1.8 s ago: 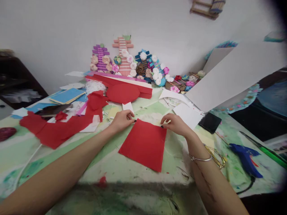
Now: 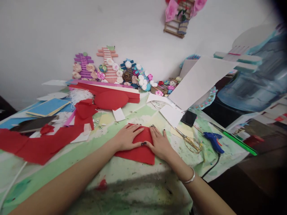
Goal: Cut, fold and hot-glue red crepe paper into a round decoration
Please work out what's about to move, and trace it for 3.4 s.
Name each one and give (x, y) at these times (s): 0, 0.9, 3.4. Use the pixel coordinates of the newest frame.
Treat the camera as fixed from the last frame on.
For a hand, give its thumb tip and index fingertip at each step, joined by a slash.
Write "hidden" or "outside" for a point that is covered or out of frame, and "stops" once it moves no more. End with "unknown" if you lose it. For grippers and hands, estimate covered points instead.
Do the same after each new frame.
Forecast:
green utility knife: (236, 140) (236, 140) (248, 138)
left hand: (144, 143)/(144, 129) (134, 132)/(132, 122) (144, 158)/(150, 153)
right hand: (145, 141)/(150, 127) (148, 129)/(145, 127) (244, 143)/(244, 141)

